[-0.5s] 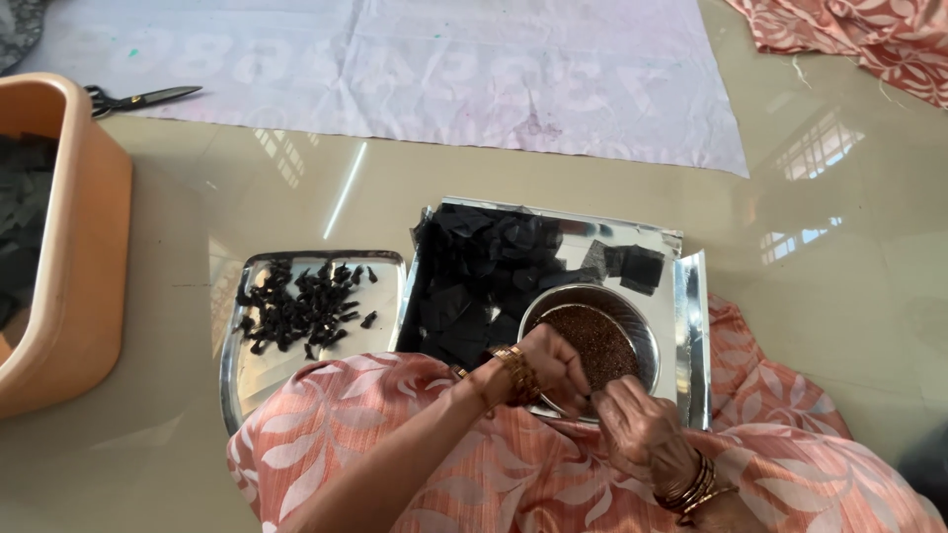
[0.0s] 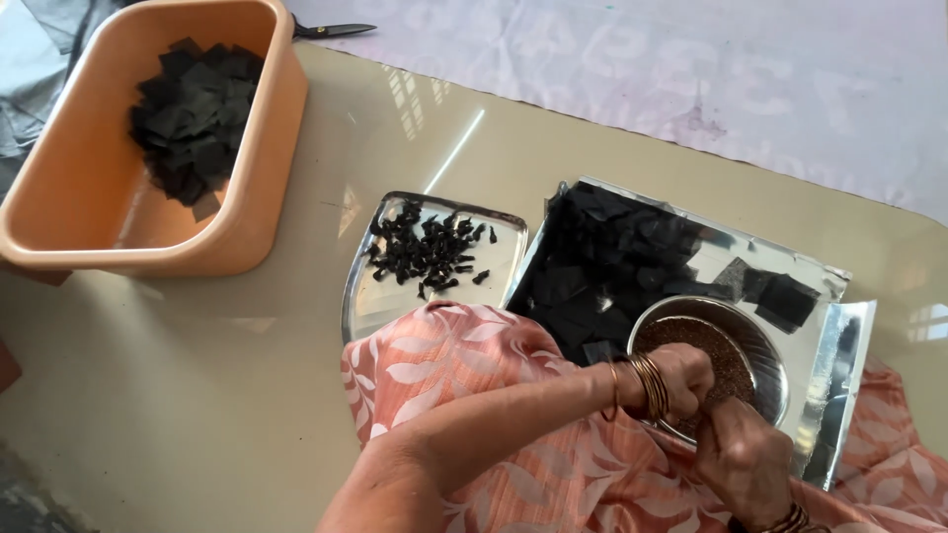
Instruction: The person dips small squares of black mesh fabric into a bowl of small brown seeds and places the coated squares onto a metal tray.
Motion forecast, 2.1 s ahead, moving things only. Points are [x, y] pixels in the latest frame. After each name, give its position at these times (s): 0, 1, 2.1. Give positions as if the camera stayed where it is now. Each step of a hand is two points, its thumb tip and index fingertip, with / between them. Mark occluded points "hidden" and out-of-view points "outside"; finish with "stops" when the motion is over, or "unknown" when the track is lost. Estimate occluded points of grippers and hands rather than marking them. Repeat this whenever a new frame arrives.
left hand: [690, 410]/[693, 411] [700, 419]/[724, 404] [473, 214]/[466, 207]
right hand: [709, 421]/[709, 415] [711, 410]/[708, 412] [596, 340]/[603, 342]

